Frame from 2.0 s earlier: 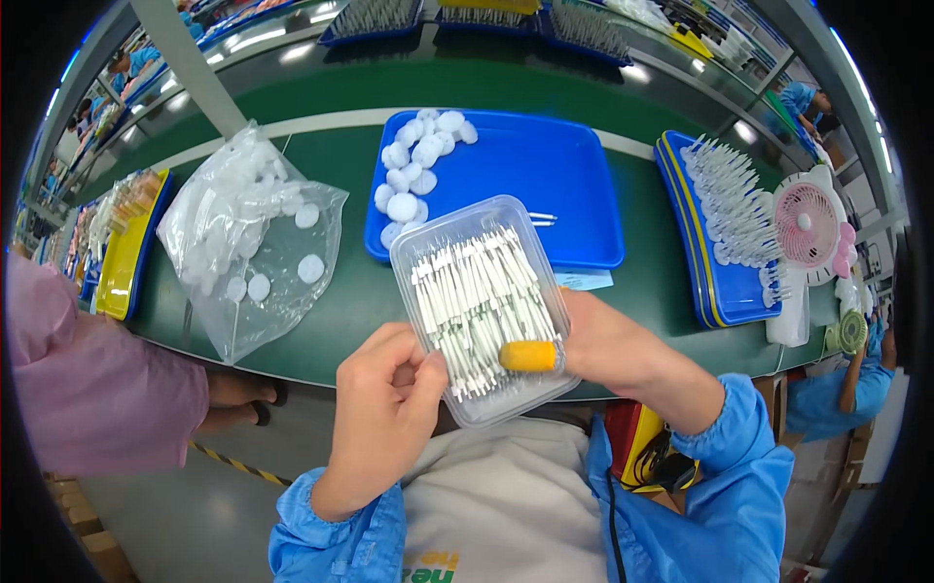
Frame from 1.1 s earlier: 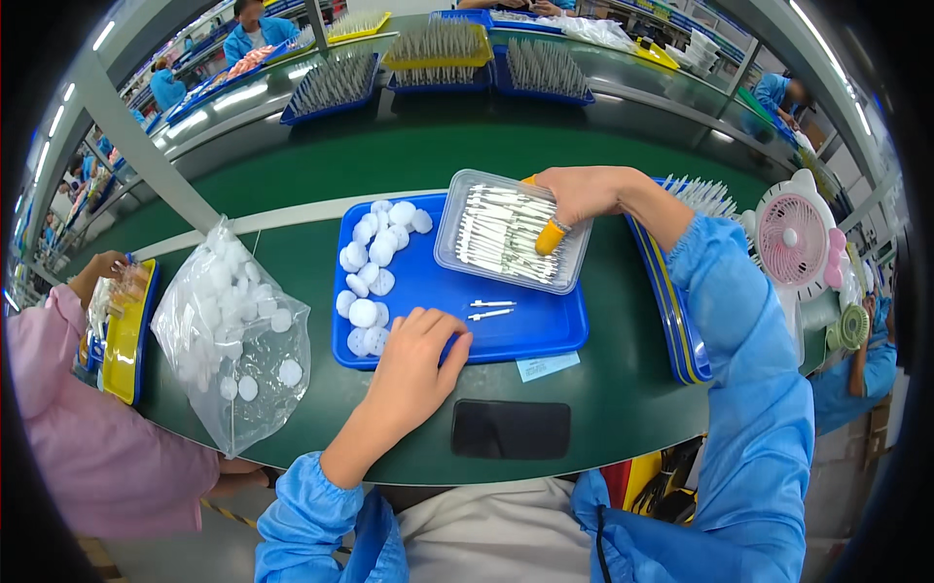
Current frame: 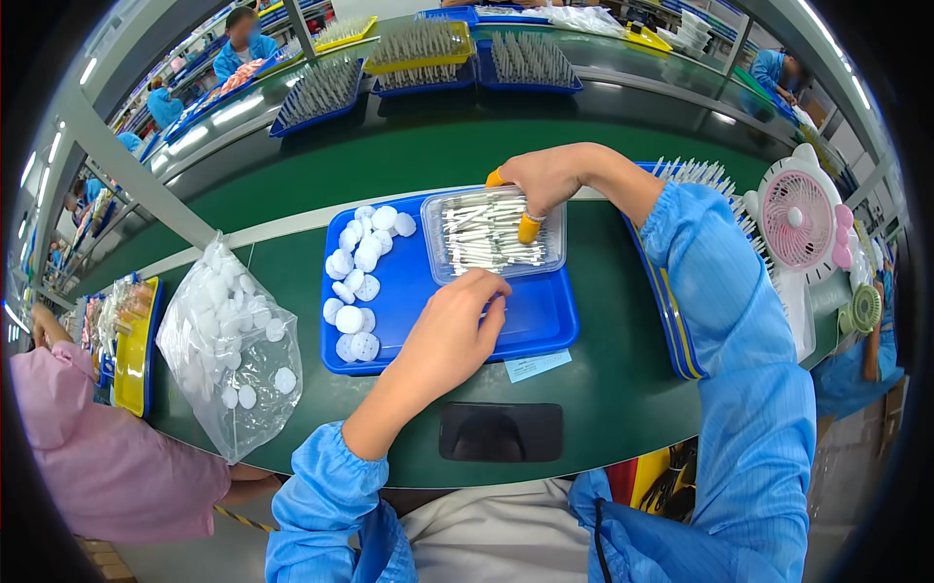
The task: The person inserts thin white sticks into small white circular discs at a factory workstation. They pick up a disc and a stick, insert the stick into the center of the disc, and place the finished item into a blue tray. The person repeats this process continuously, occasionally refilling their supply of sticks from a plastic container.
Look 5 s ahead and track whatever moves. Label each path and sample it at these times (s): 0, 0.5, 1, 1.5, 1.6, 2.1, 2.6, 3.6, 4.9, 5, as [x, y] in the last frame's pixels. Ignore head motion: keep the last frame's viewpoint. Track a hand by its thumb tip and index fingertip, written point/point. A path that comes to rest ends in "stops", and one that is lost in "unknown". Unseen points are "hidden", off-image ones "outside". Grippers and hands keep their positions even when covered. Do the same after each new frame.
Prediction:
clear plastic container: [493, 233] [488, 232] [483, 228] [485, 221] [483, 220] [482, 219] [481, 219] [476, 213] stops
bunch of thin white sticks: [493, 235] [486, 237] [476, 245] [496, 241] [498, 242] [496, 246] [499, 254] [494, 259] [502, 282] [503, 283]
left hand: [499, 305]/[502, 299] [487, 305]/[488, 299] [478, 304]/[479, 295] [467, 250]/[468, 204] [461, 252]/[465, 207] [454, 254]/[462, 205] [451, 245]/[464, 201] [467, 239]/[456, 228] [486, 263]/[477, 245] [483, 270]/[477, 251]
right hand: [534, 234]/[495, 203] [530, 227]/[498, 196] [525, 221]/[495, 192] [525, 212]/[492, 182] [525, 211]/[492, 181] [523, 209]/[490, 182] [522, 205]/[486, 179] stops

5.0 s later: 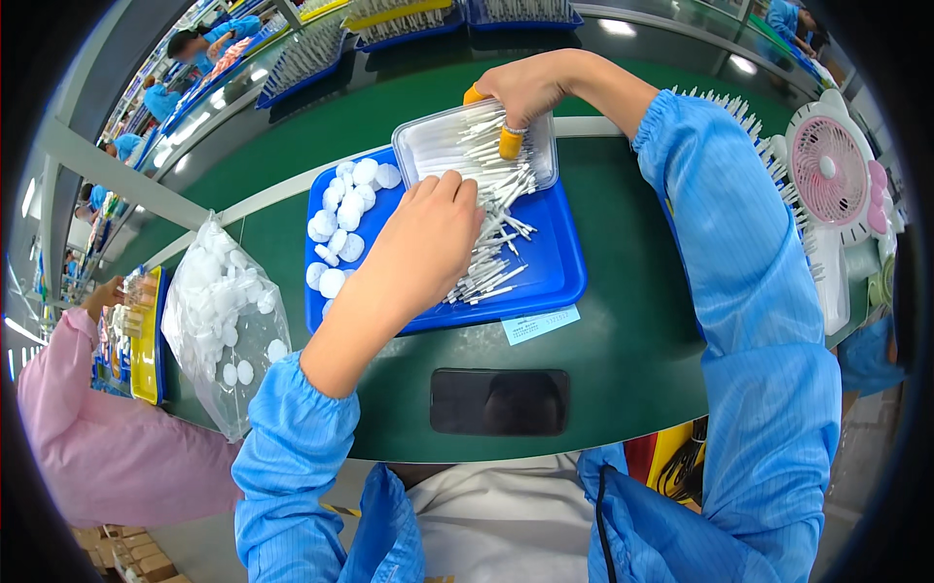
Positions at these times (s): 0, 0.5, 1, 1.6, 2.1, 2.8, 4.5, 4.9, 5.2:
clear plastic container: [476, 153] [479, 151] [471, 162] [454, 111] [499, 117] [483, 152] [475, 145] [475, 133] [472, 123]
bunch of thin white sticks: [493, 230] [472, 245] [472, 245] [472, 245] [472, 245] [472, 245] [494, 230] [504, 225] [481, 243]
white foam liner sheet: [460, 153] [465, 156] [453, 171] [457, 128] [500, 122] [483, 149] [467, 143] [472, 138] [469, 124]
left hand: [478, 217]/[471, 196] [468, 243]/[469, 220] [402, 117]/[400, 79] [394, 140]/[388, 157] [468, 204]/[472, 186] [448, 225]/[445, 213] [493, 191]/[483, 183] [493, 207]/[489, 191] [520, 171]/[490, 150]
right hand: [519, 142]/[477, 118] [516, 147]/[480, 128] [504, 152]/[470, 143] [480, 96]/[459, 119] [489, 68]/[487, 100] [469, 130]/[462, 121] [491, 115]/[464, 98] [485, 102]/[459, 86] [484, 93]/[460, 78]

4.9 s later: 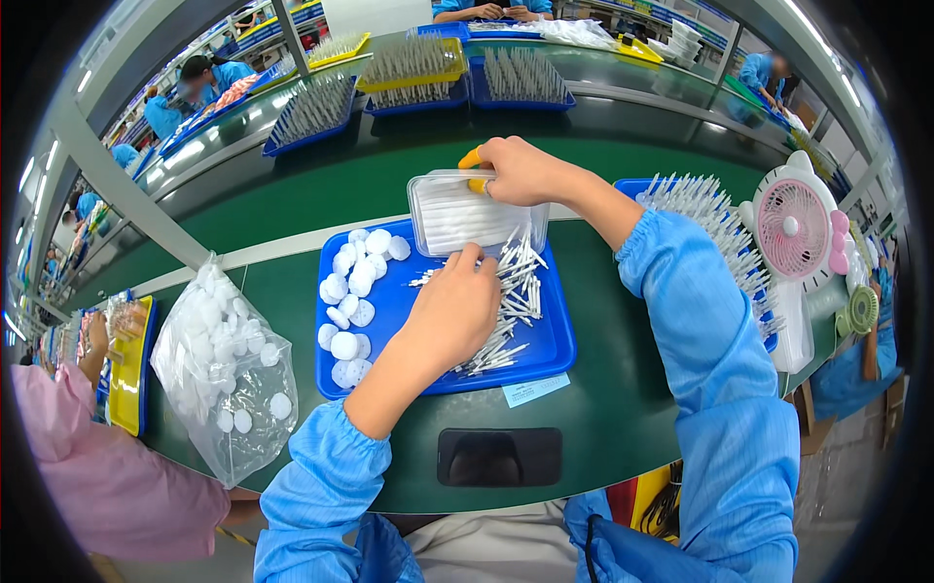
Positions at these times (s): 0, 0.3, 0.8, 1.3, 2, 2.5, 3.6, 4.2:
clear plastic container: [477, 213] [476, 203] [472, 198] [485, 192] [482, 216] [492, 213] [490, 196] [623, 310]
bunch of thin white sticks: [506, 302] [461, 282] stops
white foam liner sheet: [474, 217] [473, 204] [468, 197] [486, 197] [478, 188] [389, 95] [454, 170] [623, 298]
left hand: [494, 284]/[490, 269] [520, 253]/[494, 232] [516, 242]/[507, 230] [441, 236]/[462, 204] [436, 174]/[433, 166] [346, 111]/[357, 115] [523, 231]/[520, 219] [573, 263]/[558, 228]
right hand: [489, 185]/[466, 166] [490, 177]/[467, 159] [485, 168]/[466, 153] [497, 162]/[473, 156] [476, 177]/[470, 176] [482, 183]/[477, 172] [532, 176]/[508, 183] [591, 379]/[602, 322]

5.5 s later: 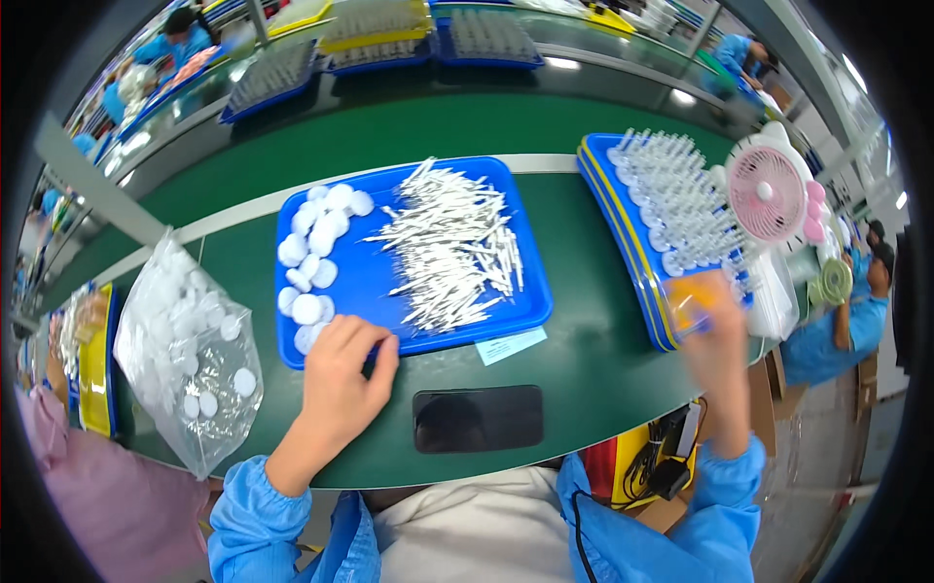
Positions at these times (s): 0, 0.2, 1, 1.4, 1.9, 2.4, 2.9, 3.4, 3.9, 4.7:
small white disc: hidden hidden hidden [321, 327] [374, 297] [409, 322] [406, 323] [411, 327] [417, 336] [412, 327]
thin white stick: hidden hidden hidden hidden [454, 310] [435, 331] [435, 329] [434, 332] [428, 341] [445, 356]
left hand: [386, 342]/[383, 341] [392, 348]/[393, 344] [357, 353]/[355, 331] [328, 344]/[312, 311] [372, 297]/[381, 284] [407, 333]/[403, 319] [405, 336]/[395, 322] [411, 341]/[400, 330] [408, 352]/[407, 336] [405, 339]/[403, 324]
right hand: [675, 310]/[673, 291] [512, 338]/[487, 322] [499, 281]/[477, 262] [505, 290]/[490, 276] [476, 326]/[467, 310] [474, 364]/[444, 328] [472, 367]/[448, 331] [471, 369]/[447, 333] [455, 371]/[434, 340] [471, 358]/[447, 330]

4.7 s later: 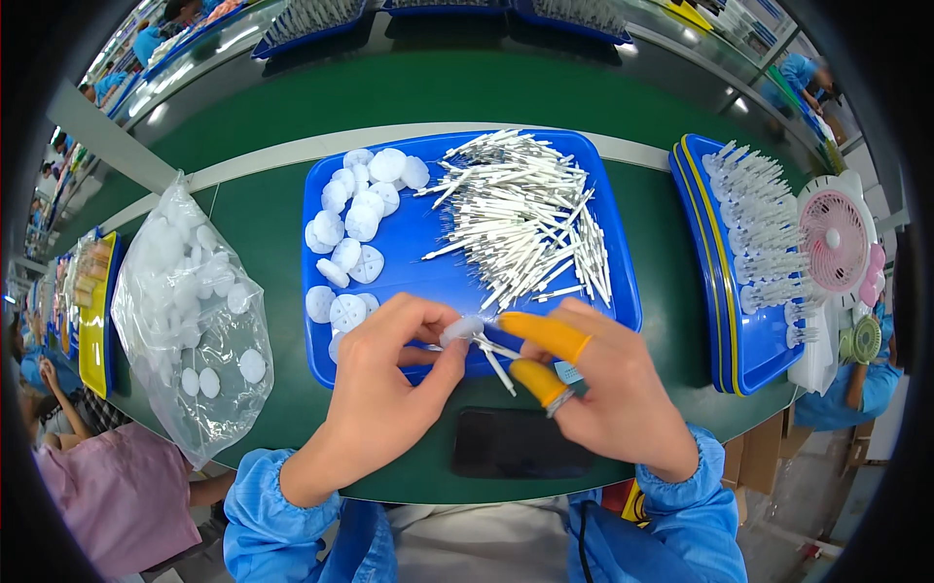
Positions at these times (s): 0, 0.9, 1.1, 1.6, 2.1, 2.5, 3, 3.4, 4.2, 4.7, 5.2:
thin white stick: [499, 370] [497, 367] [491, 345] [487, 371] [489, 340] [487, 348] hidden hidden [482, 380] [475, 376] [468, 372]
thin white stick: [502, 350] [493, 343] [494, 340] [490, 350] [494, 335] [491, 340] [483, 341] [481, 350] [495, 375] [488, 369] [481, 363]
left hand: [452, 343]/[453, 325] [461, 344]/[450, 332] [459, 349]/[445, 334] [453, 338]/[449, 326] [458, 344]/[447, 328] [454, 341]/[442, 330] [466, 351]/[457, 336] [455, 361]/[456, 346] [455, 347]/[456, 326] [461, 351]/[458, 333] [466, 367]/[464, 340]
right hand: [533, 382]/[511, 346] [540, 389]/[512, 343] [540, 390]/[512, 345] [537, 403]/[519, 360] [535, 386]/[512, 340] [532, 395]/[510, 347] [518, 376]/[494, 338] [512, 399]/[494, 359] [535, 390]/[502, 349] [532, 385]/[505, 345] [506, 396]/[493, 360]

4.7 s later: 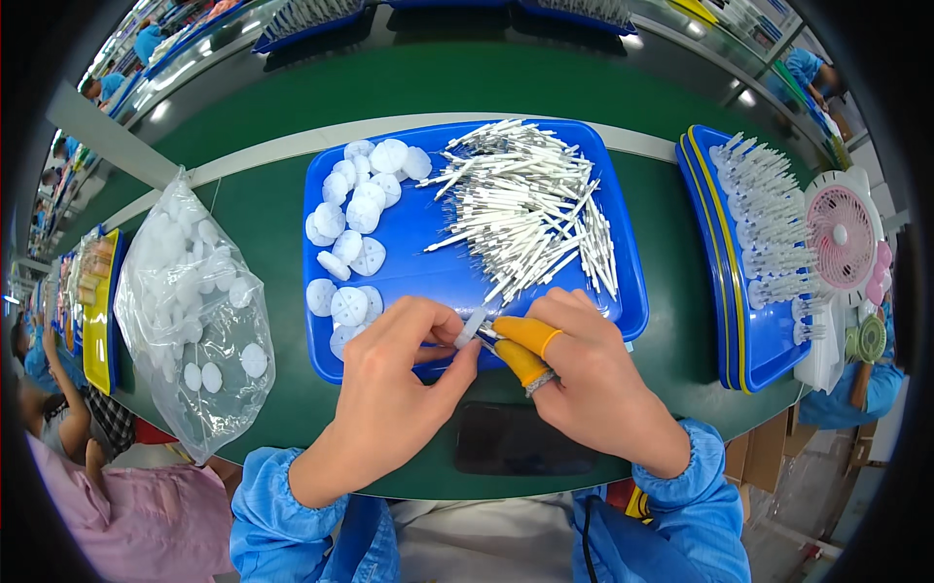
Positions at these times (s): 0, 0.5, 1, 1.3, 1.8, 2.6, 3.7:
small white disc: [470, 328] [470, 338] [446, 312] [462, 322] [469, 327] [469, 335] [465, 317]
thin white stick: [489, 335] [482, 344] [481, 345] [505, 357] [505, 371] hidden hidden
thin white stick: hidden hidden [598, 269] [560, 306] [498, 340] [483, 344] hidden
left hand: [463, 344]/[460, 327] [469, 361]/[466, 334] [444, 325]/[439, 309] [457, 335]/[451, 320] [461, 343]/[464, 324] [456, 354]/[456, 336] [470, 354]/[455, 285]
right hand: [536, 380]/[508, 339] [509, 390]/[495, 354] [616, 296]/[617, 276] [580, 340]/[581, 303] [552, 388]/[532, 363] [524, 375]/[494, 344] [532, 375]/[510, 326]

